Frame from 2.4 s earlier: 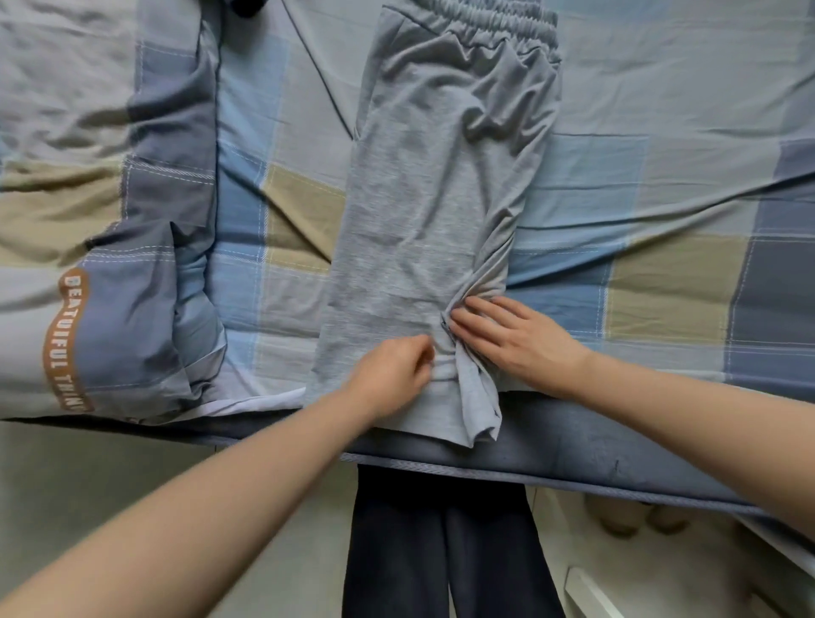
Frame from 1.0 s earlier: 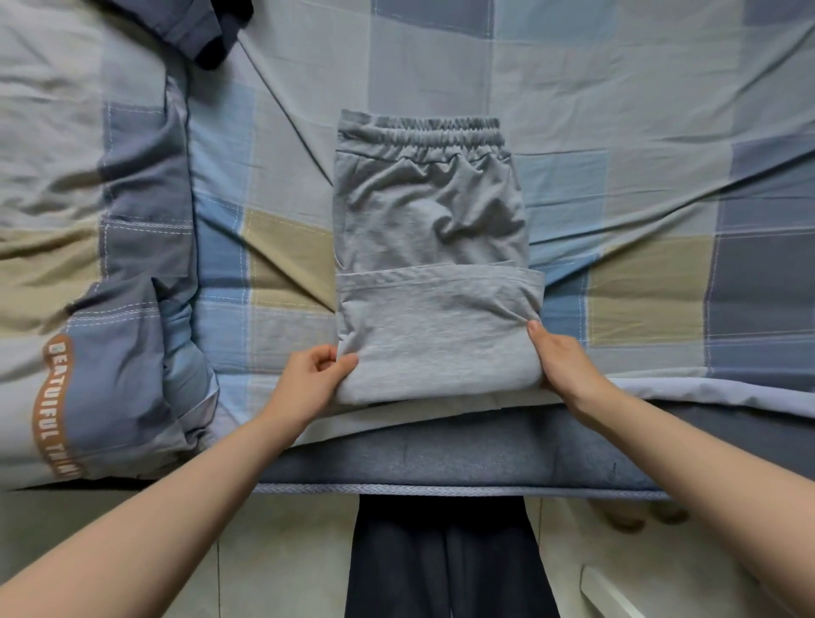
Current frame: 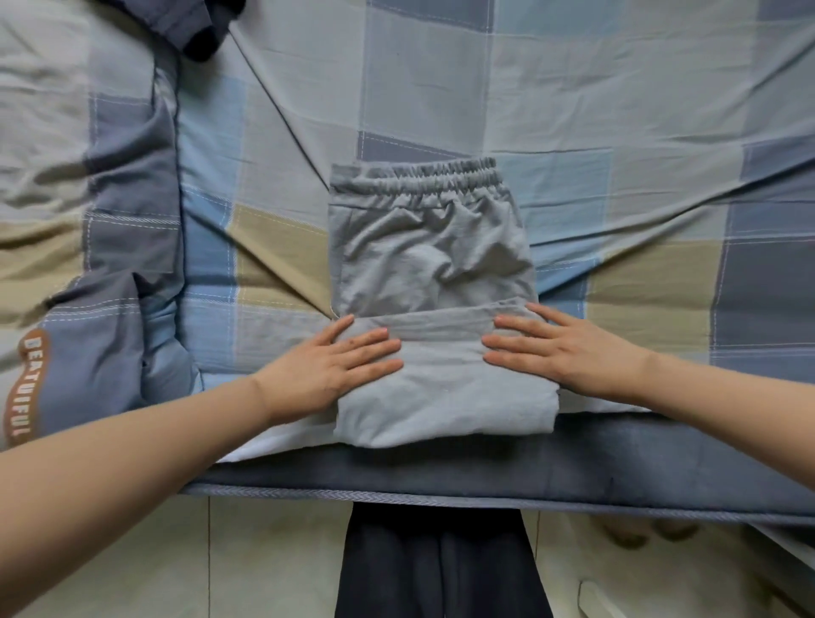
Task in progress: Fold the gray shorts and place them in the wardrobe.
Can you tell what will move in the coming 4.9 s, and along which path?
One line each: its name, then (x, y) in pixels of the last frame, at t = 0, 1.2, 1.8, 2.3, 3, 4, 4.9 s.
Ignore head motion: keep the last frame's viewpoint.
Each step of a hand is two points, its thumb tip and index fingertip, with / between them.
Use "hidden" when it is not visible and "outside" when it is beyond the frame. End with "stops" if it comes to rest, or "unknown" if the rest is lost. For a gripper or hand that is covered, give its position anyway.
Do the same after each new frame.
gray shorts: (437, 306) (445, 338) hidden hidden hidden hidden outside
left hand: (346, 362)/(402, 357) (353, 304)/(338, 311) (411, 429)/(360, 327) unknown
right hand: (532, 352)/(490, 348) (516, 299)/(544, 289) outside unknown

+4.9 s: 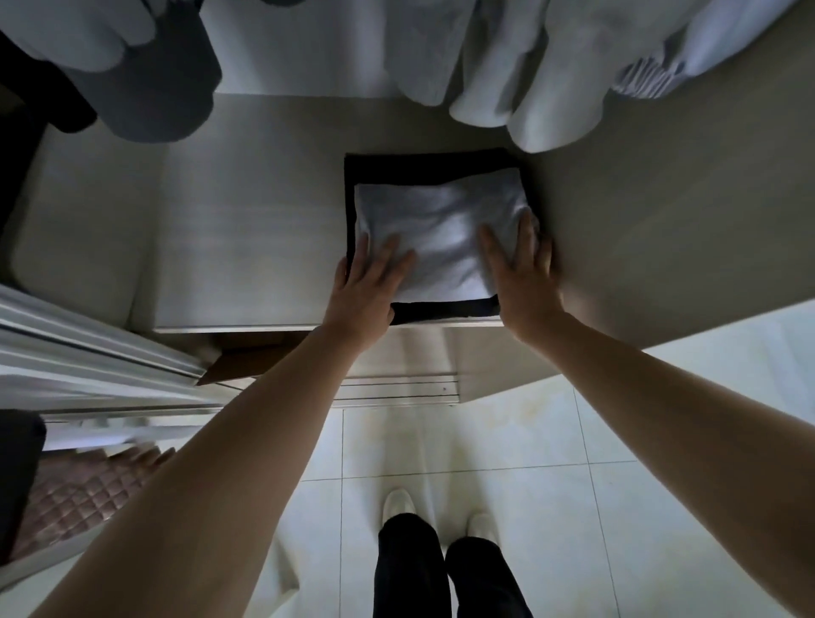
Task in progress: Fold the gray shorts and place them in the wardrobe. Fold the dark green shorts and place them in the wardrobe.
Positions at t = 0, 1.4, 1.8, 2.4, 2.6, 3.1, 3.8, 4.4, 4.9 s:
gray shorts: (442, 236) (538, 335) hidden hidden hidden hidden hidden hidden hidden
left hand: (384, 301)/(408, 247) outside outside unknown
right hand: (513, 291)/(488, 226) outside/(450, 607) outside unknown

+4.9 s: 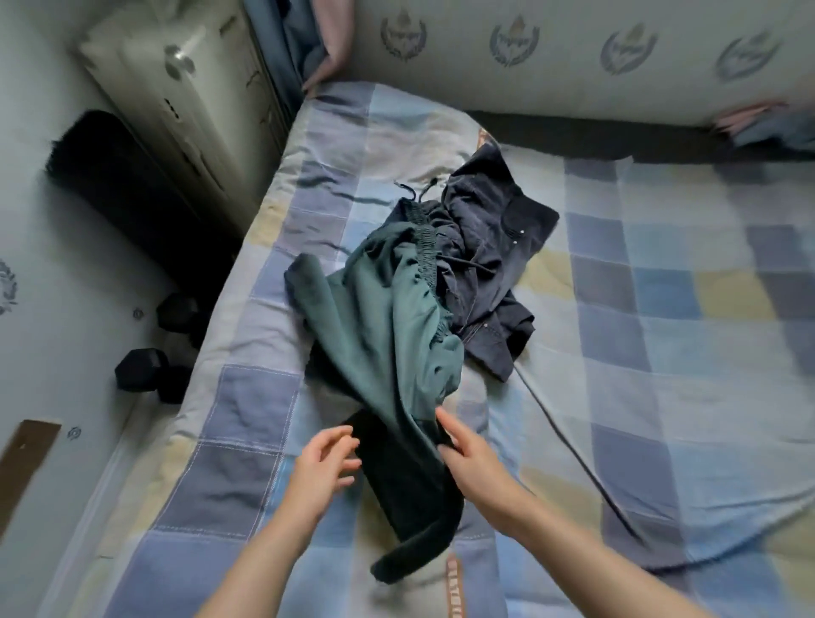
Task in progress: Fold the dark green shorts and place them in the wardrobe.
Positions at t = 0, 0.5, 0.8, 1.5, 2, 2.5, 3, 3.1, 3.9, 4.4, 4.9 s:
dark green shorts: (388, 357) outside hidden hidden hidden hidden hidden hidden hidden hidden hidden
left hand: (350, 441)/(355, 433) (471, 605)/(471, 539) outside outside unknown
right hand: (439, 451)/(426, 409) outside outside outside unknown

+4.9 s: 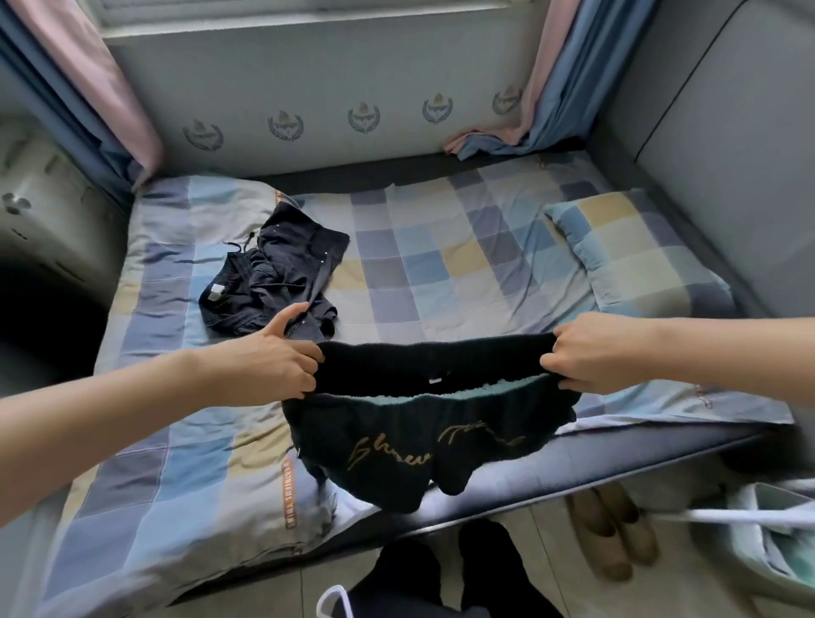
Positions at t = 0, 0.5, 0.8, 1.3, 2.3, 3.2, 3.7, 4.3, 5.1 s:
dark green shorts: (430, 420) (479, 361) (494, 335) (508, 386) (454, 417) (442, 375) stops
left hand: (291, 381)/(296, 391) (340, 324)/(333, 311) (353, 294)/(354, 293) (380, 371)/(386, 359) (374, 343)/(371, 343) (362, 431)/(348, 425) (343, 443)/(340, 450) (431, 443)/(429, 426) (471, 447)/(450, 425)
right hand: (557, 382)/(565, 368) (618, 317)/(638, 306) (630, 273)/(640, 272) (636, 315)/(614, 314) (495, 321)/(493, 324) (453, 417)/(450, 419) (445, 449)/(453, 455) (507, 413)/(508, 414) (554, 432)/(552, 417)

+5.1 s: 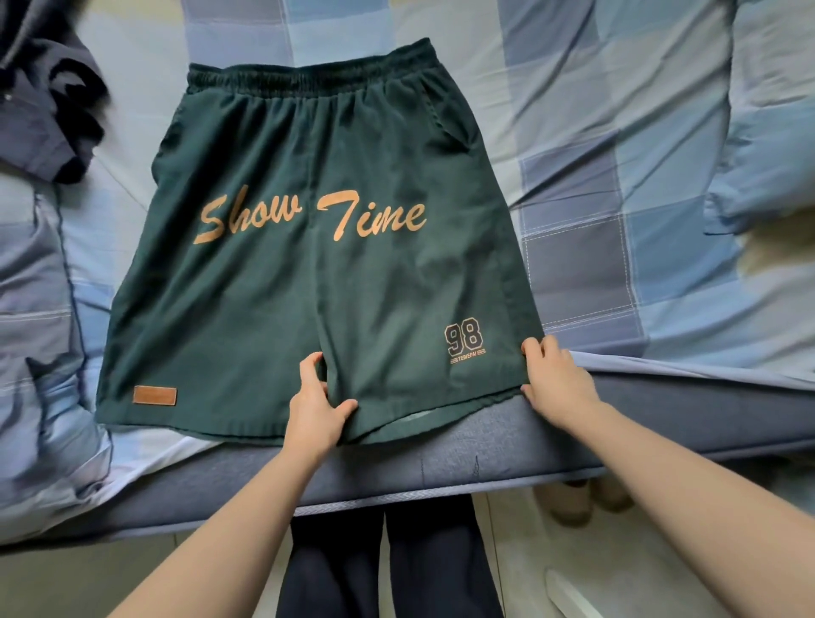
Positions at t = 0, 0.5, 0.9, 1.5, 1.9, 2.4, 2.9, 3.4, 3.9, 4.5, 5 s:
dark green shorts: (318, 252) (321, 256) (320, 255) (295, 253) (294, 262) (229, 292) (225, 288) (223, 271) (258, 271) (274, 262) (282, 264)
left hand: (355, 402)/(323, 355) (356, 433)/(335, 360) (430, 379)/(426, 358) (388, 340)/(376, 352) (341, 357)/(310, 370) (121, 390)/(118, 394) (88, 379)/(97, 361) (132, 351)/(134, 360) (190, 376)/(193, 374) (310, 420)/(299, 353) (294, 425)/(312, 352)
right hand: (528, 384)/(533, 355) (560, 383)/(560, 373) (518, 341)/(539, 327) (430, 225)/(432, 243) (397, 127)/(398, 121) (206, 68)/(219, 90) (155, 82)/(167, 104) (291, 314)/(294, 321) (388, 273)/(378, 296) (401, 314)/(393, 328) (454, 304)/(451, 314)

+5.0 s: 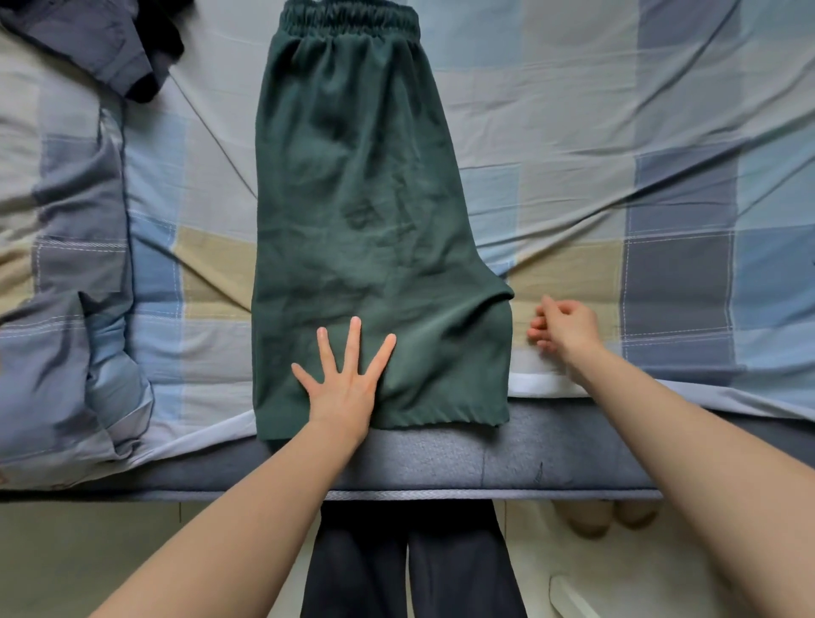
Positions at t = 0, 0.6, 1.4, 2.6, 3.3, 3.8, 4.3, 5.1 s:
dark green shorts: (367, 229) (365, 234) (346, 233) (352, 258) (375, 310) (373, 303) (373, 312) (365, 304)
left hand: (353, 404)/(387, 330) (496, 394)/(476, 366) (397, 379)/(375, 386) (281, 375)/(317, 375) (298, 426)/(291, 445) (299, 361)/(344, 342) (292, 375)/(336, 350) (260, 320)/(272, 343)
right hand: (542, 300)/(536, 310) (493, 285)/(498, 289) (405, 269)/(411, 294) (428, 348)/(406, 359) (469, 366)/(466, 387) (493, 324)/(433, 332) (483, 332)/(427, 327) (475, 276)/(473, 304)

